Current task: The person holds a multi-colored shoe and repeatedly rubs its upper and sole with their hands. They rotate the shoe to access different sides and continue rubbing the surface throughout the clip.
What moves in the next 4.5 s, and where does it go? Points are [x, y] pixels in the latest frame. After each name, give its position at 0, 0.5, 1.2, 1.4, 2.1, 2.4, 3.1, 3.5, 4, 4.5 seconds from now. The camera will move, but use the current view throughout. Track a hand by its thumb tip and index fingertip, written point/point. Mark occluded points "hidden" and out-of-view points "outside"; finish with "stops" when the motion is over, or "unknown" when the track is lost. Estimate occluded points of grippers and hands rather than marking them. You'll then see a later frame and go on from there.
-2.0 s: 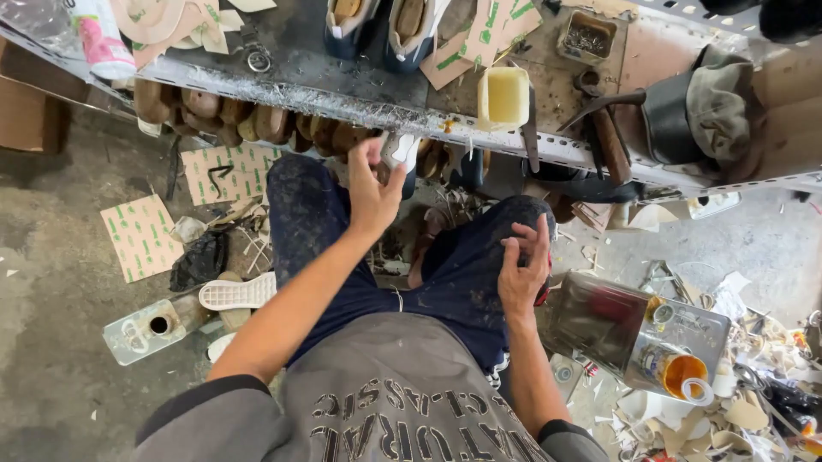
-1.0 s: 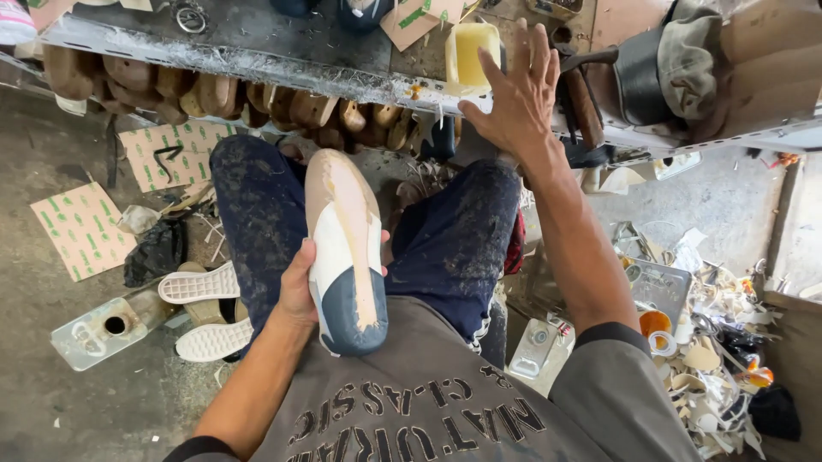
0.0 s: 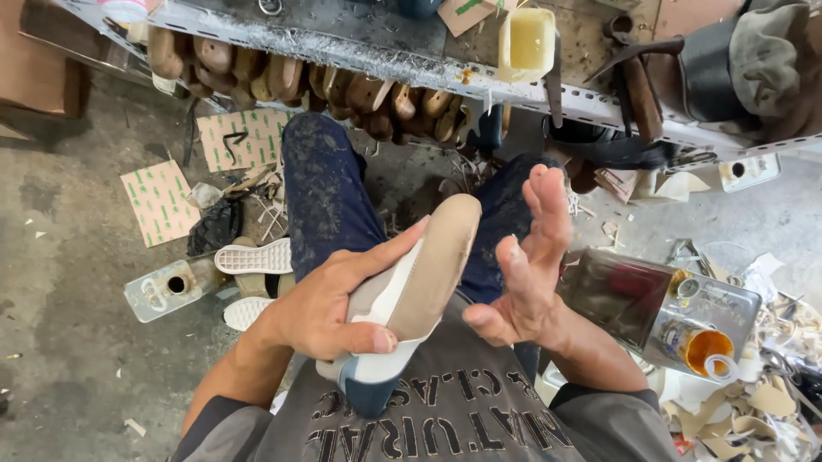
beige, white and blue shoe: [408, 302] [409, 315] [409, 315] [409, 315] [405, 308] [399, 303] [393, 296] [390, 295] [390, 290] [387, 286]
left hand: [393, 338]/[420, 224] [398, 357]/[424, 239] [398, 366]/[424, 248] [398, 361]/[424, 245] [398, 346]/[422, 236] [395, 339]/[417, 229] [390, 320]/[413, 220] [389, 309]/[412, 216] [391, 304]/[411, 214] [388, 296]/[408, 211]
right hand: [478, 313]/[506, 250] [461, 311]/[481, 244] [497, 323]/[487, 262] [484, 327]/[478, 268] [471, 332]/[464, 302] [448, 328]/[446, 310] [453, 326]/[431, 294] [447, 330]/[428, 301] [442, 318]/[426, 278] [443, 329]/[422, 298]

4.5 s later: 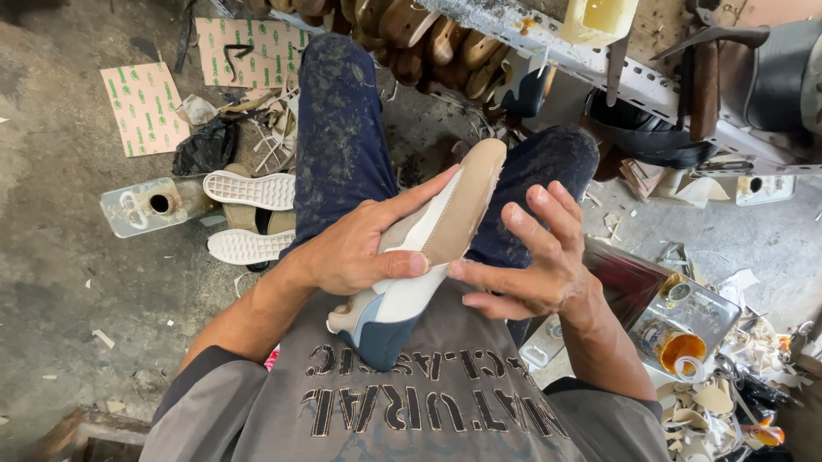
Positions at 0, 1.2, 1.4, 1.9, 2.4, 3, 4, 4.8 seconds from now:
beige, white and blue shoe: [421, 250] [368, 174] [371, 172] [419, 256] [421, 285] [417, 280] [410, 260] [398, 252]
left hand: [426, 262]/[454, 170] [333, 143]/[375, 99] [334, 136]/[370, 91] [412, 211]/[433, 149] [415, 241]/[438, 175] [415, 240]/[436, 170] [395, 229]/[414, 156] [382, 227]/[400, 149]
right hand: [469, 303]/[452, 268] [571, 58]/outside [595, 31]/outside [485, 300]/[494, 233] [480, 349]/[449, 310] [483, 312]/[462, 259] [462, 326]/[442, 262] [455, 374]/[423, 324]

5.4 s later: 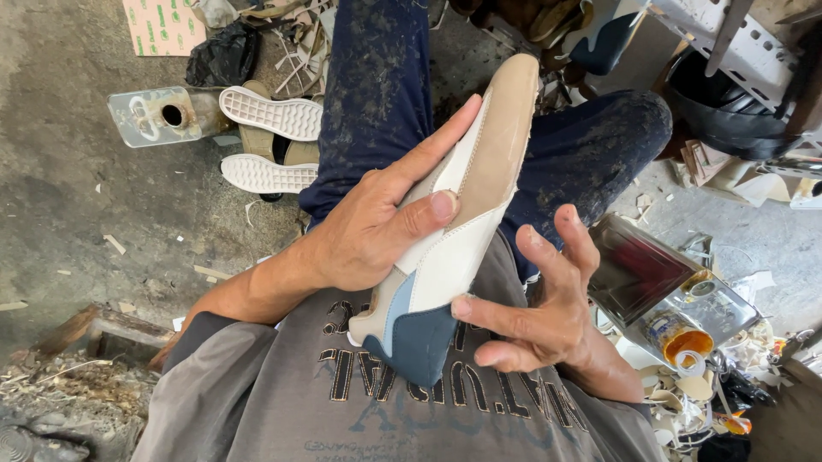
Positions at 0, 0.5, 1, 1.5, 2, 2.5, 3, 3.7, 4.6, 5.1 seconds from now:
beige, white and blue shoe: [452, 228] [464, 238] [468, 235] [466, 231] [458, 198] [439, 152] [476, 135] [506, 176] [494, 172] [483, 170]
left hand: [449, 200]/[468, 102] [462, 208]/[491, 115] [472, 199]/[493, 111] [474, 191]/[492, 112] [447, 155]/[466, 122] [423, 138]/[423, 70] [471, 135]/[469, 30] [500, 199]/[507, 77] [494, 185]/[498, 73] [491, 171]/[493, 70]
right hand: [492, 367]/[455, 308] [510, 287]/[505, 224] [576, 262]/[549, 201] [554, 248]/[540, 194] [701, 97]/outside outside [590, 250]/[633, 176] [508, 325]/[496, 274] [500, 317]/[490, 263] [503, 328]/[493, 283]

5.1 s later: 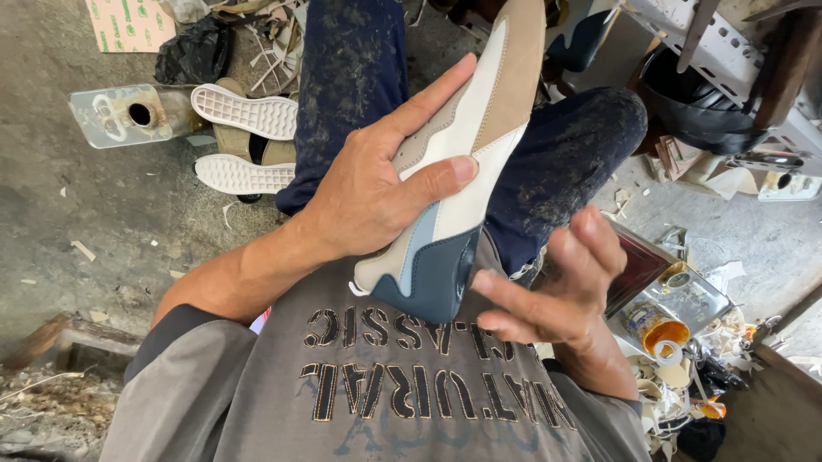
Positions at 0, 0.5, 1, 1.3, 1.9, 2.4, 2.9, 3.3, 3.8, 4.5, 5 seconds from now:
beige, white and blue shoe: [460, 167] [455, 175] [446, 193] [444, 196] [454, 186] [461, 179] [462, 178] [465, 143] [488, 99] [446, 53] [457, 140]
left hand: [468, 167]/[468, 63] [466, 158]/[470, 70] [463, 150]/[468, 93] [462, 148]/[468, 98] [470, 162]/[476, 84] [472, 178]/[476, 85] [468, 185]/[470, 89] [449, 156]/[426, 33] [437, 64]/[489, 67] [407, 9]/[471, 6] [424, 174]/[444, 79]
right hand: [485, 327]/[474, 282] [471, 345]/[456, 311] [482, 335]/[459, 284] [479, 330]/[466, 279] [485, 367]/[463, 313] [496, 356]/[467, 289] [500, 320]/[469, 259] [557, 182]/[592, 134] outside outside [546, 249]/[615, 185]

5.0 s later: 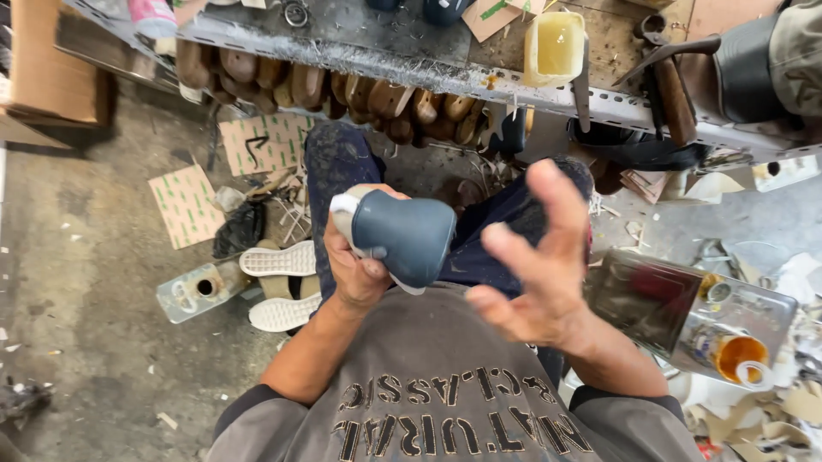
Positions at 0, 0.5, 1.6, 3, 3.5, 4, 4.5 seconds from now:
beige, white and blue shoe: [396, 237] [400, 271] [413, 231] [378, 195] [380, 190] [402, 207] [402, 208]
left hand: [374, 265]/[380, 203] [391, 295]/[380, 229] [384, 247]/[386, 198] [352, 169]/[359, 154] [355, 164]/[361, 152] [384, 186]/[392, 164] [386, 191]/[392, 166]
right hand: [477, 291]/[492, 235] [472, 328]/[457, 299] [473, 279]/[471, 227] [544, 105]/[563, 58] [545, 111]/[565, 107] [445, 245]/[438, 206] [454, 238]/[452, 192]

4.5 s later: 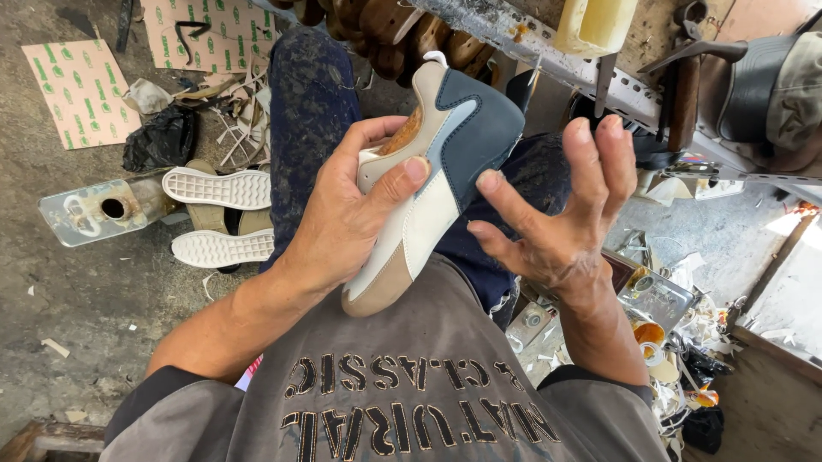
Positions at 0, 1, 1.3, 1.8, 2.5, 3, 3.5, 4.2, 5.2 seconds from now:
beige, white and blue shoe: [426, 186] [427, 185] [428, 183] [426, 180] [408, 199] [395, 203] [372, 171] [363, 163] [450, 241]
left hand: [420, 166]/[415, 125] [421, 171]/[412, 127] [413, 173]/[405, 127] [400, 185]/[387, 130] [377, 219]/[374, 156] [363, 223]/[357, 159] [337, 187]/[329, 109] [334, 143]/[377, 108] [422, 228]/[443, 154]
right hand: [475, 229]/[484, 175] [481, 228]/[480, 181] [478, 227]/[484, 175] [478, 243]/[481, 191] [495, 264]/[498, 200] [499, 285]/[481, 223] [525, 208]/[519, 150] [602, 46]/[655, 0] [446, 357]/[438, 331]

